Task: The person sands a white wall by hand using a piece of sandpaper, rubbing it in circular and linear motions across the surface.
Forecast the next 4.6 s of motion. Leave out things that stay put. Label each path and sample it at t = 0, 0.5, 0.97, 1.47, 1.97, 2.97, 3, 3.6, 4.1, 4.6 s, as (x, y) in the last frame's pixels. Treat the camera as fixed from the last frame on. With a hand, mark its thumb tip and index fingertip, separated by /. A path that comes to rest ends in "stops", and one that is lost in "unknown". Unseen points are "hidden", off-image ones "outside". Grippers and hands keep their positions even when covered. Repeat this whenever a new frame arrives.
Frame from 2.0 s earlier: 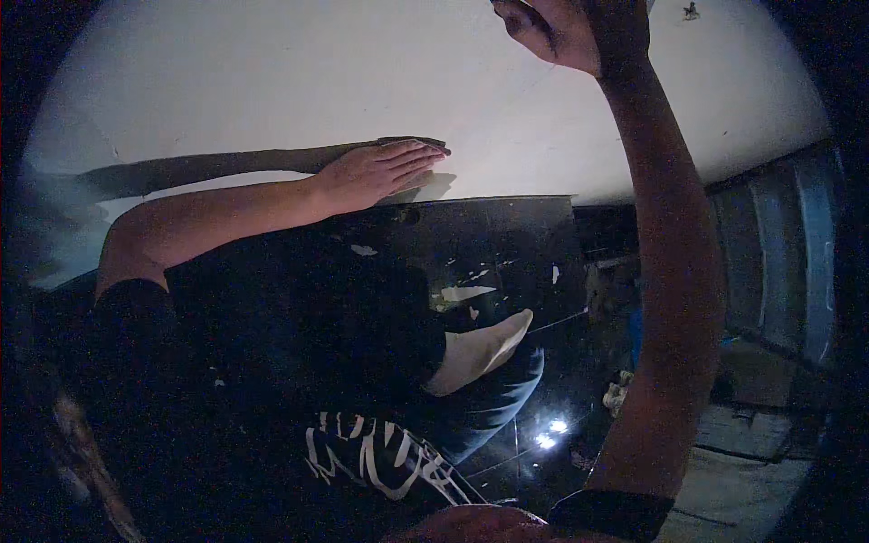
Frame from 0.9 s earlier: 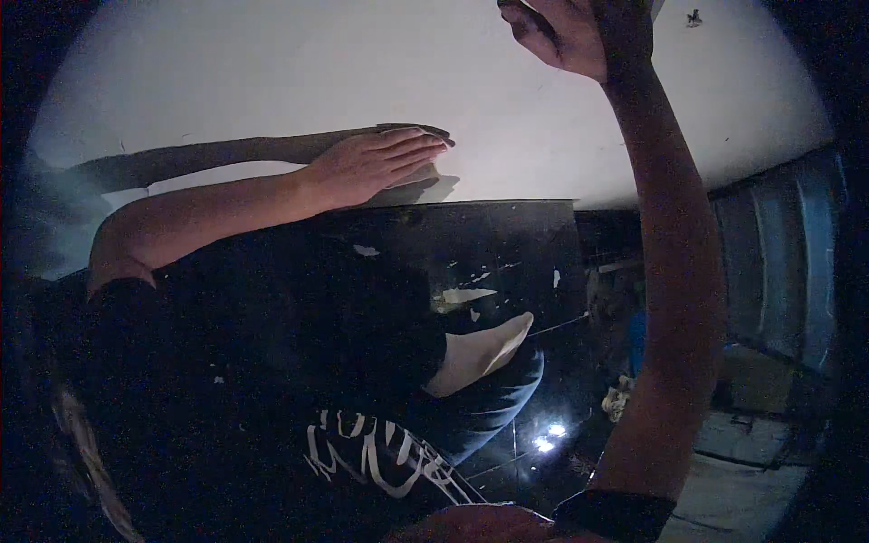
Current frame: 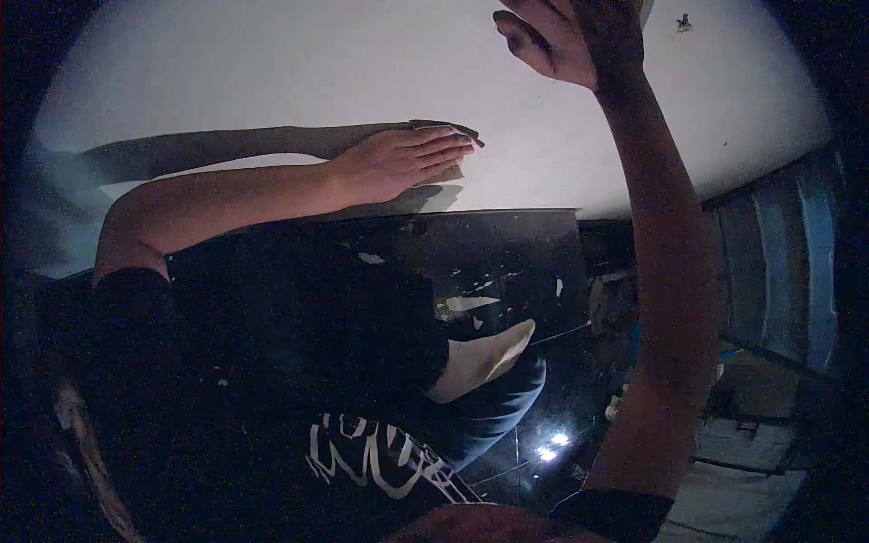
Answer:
folded piece of sandpaper: (441, 155) (369, 149) (445, 150) (366, 141) (452, 142) (436, 141) (428, 142) (428, 142) (373, 130) (441, 135)
left hand: (418, 166)/(458, 156) (344, 167)/(388, 145) (420, 165)/(459, 151) (348, 163)/(391, 138) (425, 158)/(466, 141) (411, 164)/(451, 141) (406, 164)/(447, 140) (409, 167)/(448, 140) (347, 155)/(391, 122) (419, 156)/(461, 131)
right hand: (520, 13)/outside (520, 17)/outside (518, 10)/outside (514, 15)/outside (515, 5)/outside (492, 17)/outside (491, 19)/outside (475, 13)/outside (476, 18)/outside (468, 19)/outside

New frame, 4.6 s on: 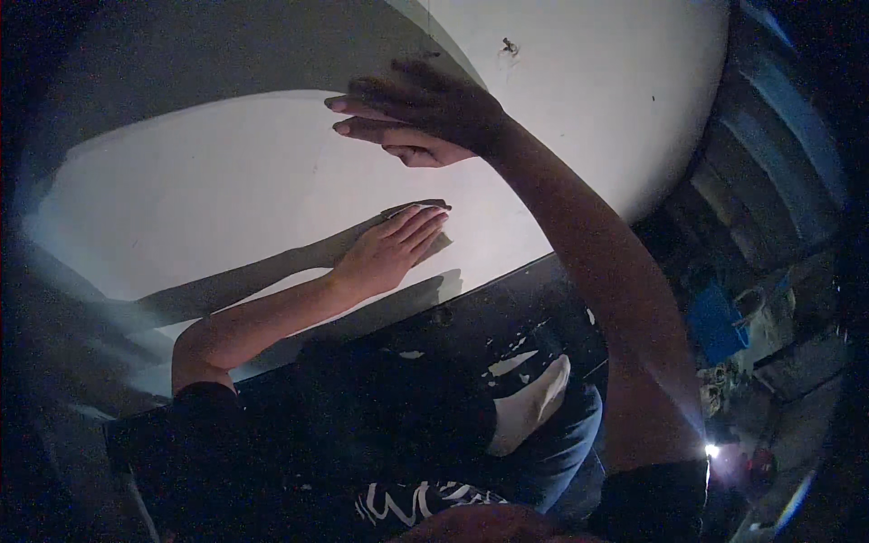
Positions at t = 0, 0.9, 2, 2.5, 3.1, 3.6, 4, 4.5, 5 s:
folded piece of sandpaper: (426, 233) (449, 214) (441, 214) (406, 225) (405, 225) (443, 214) (405, 221) (448, 204) (397, 217)
left hand: (417, 256)/(440, 225) (437, 239)/(461, 206) (425, 238)/(453, 205) (390, 251)/(417, 216) (391, 250)/(417, 216) (433, 235)/(451, 204) (392, 248)/(417, 214) (435, 227)/(457, 197) (382, 243)/(410, 210)
right hand: (399, 147)/(341, 128) (420, 138)/(366, 116) (416, 139)/(362, 116) (414, 137)/(361, 115) (408, 139)/(359, 118) (407, 139)/(352, 119) (419, 130)/(372, 103) (423, 125)/(378, 100) (418, 119)/(372, 99)

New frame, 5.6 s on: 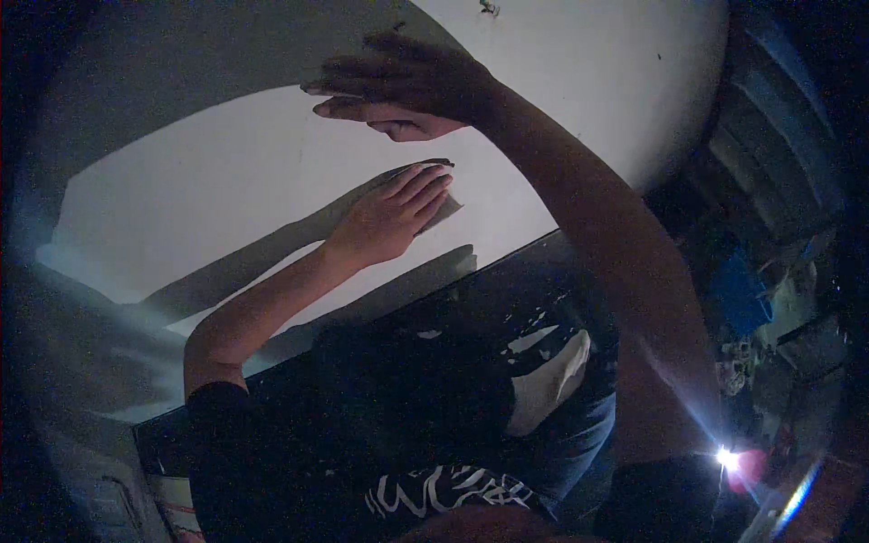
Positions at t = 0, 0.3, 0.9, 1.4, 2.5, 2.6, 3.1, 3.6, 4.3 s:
folded piece of sandpaper: (433, 198) (369, 216) (435, 190) (360, 206) (420, 216) (430, 184) (475, 198) (424, 237) (429, 228)
left hand: (422, 222)/(443, 188) (358, 244)/(378, 208) (421, 213)/(444, 181) (351, 232)/(367, 197) (431, 241)/(440, 223) (420, 214)/(426, 181) (392, 239)/(363, 216) (385, 239)/(349, 217) (381, 240)/(345, 216)
right hand: (374, 120)/(319, 109) (372, 121)/(321, 110) (370, 121)/(315, 112) (374, 125)/(320, 106) (435, 255)/(435, 221) (453, 221)/(455, 192) (467, 223)/(474, 198) (421, 256)/(415, 232) (421, 246)/(424, 217)

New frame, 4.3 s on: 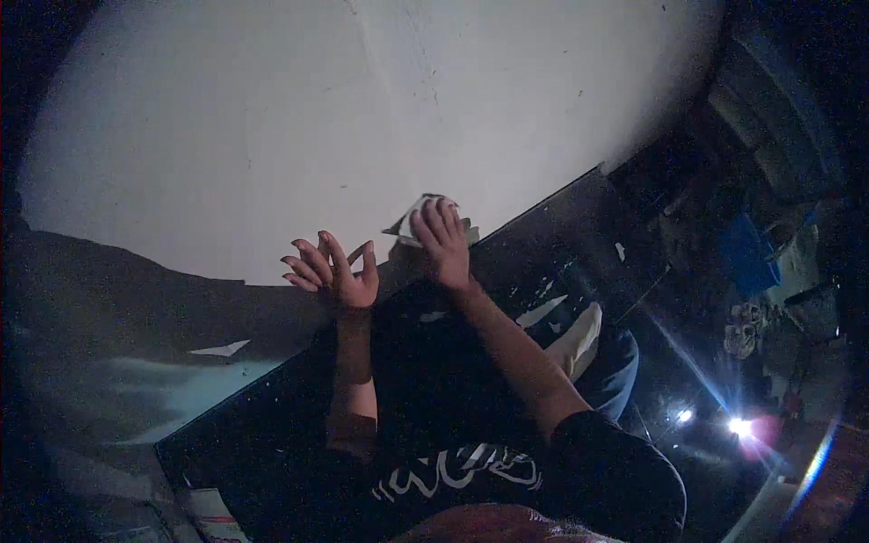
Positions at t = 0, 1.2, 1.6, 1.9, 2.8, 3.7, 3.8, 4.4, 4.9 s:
folded piece of sandpaper: (422, 221) (426, 243) (526, 202) (479, 204) (515, 190) (529, 191) (512, 185) (525, 193) (433, 234)
left hand: (369, 245)/(322, 229) (389, 245)/(309, 234) stops
right hand: (416, 242)/(415, 211) (431, 259)/(425, 231) (515, 205)/(525, 192) (475, 224)/(493, 198) (503, 209)/(518, 188) (512, 204)/(527, 186) (503, 210)/(522, 186) (507, 207)/(524, 187) (445, 252)/(429, 223)

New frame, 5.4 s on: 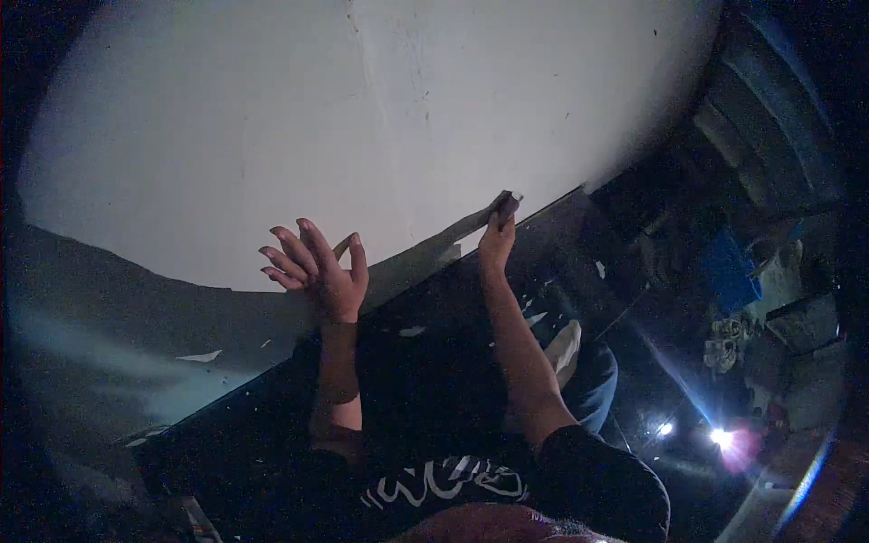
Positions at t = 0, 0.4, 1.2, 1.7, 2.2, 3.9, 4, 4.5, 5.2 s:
folded piece of sandpaper: (509, 204) (451, 202) (500, 209) (417, 231) (497, 220) (411, 241) (417, 234) (497, 216) (456, 204)
right hand: (494, 213)/(504, 201) (451, 220)/(454, 191) (482, 225)/(495, 207) (421, 252)/(410, 221) (483, 228)/(494, 217) (421, 253)/(411, 222) (417, 257)/(405, 228) (480, 224)/(495, 212) (450, 228)/(453, 196)

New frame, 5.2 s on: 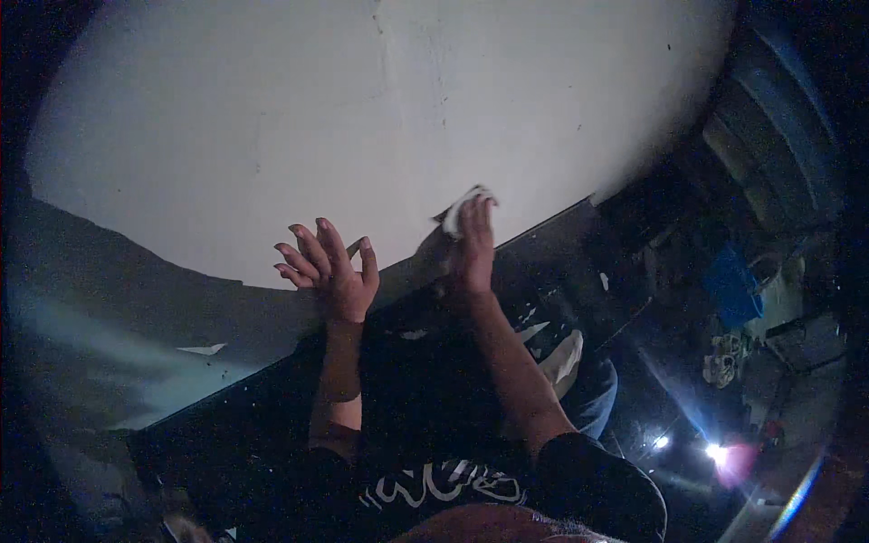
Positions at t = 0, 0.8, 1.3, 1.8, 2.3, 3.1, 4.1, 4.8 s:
folded piece of sandpaper: (467, 212) (442, 224) (512, 203) (482, 204) (500, 203) (432, 233) (424, 241) (511, 209)
right hand: (459, 235)/(465, 204) (442, 247)/(437, 214) (492, 220)/(506, 196) (474, 229)/(485, 202) (486, 225)/(495, 197) (433, 250)/(425, 224) (425, 259)/(416, 233) (493, 224)/(509, 205)

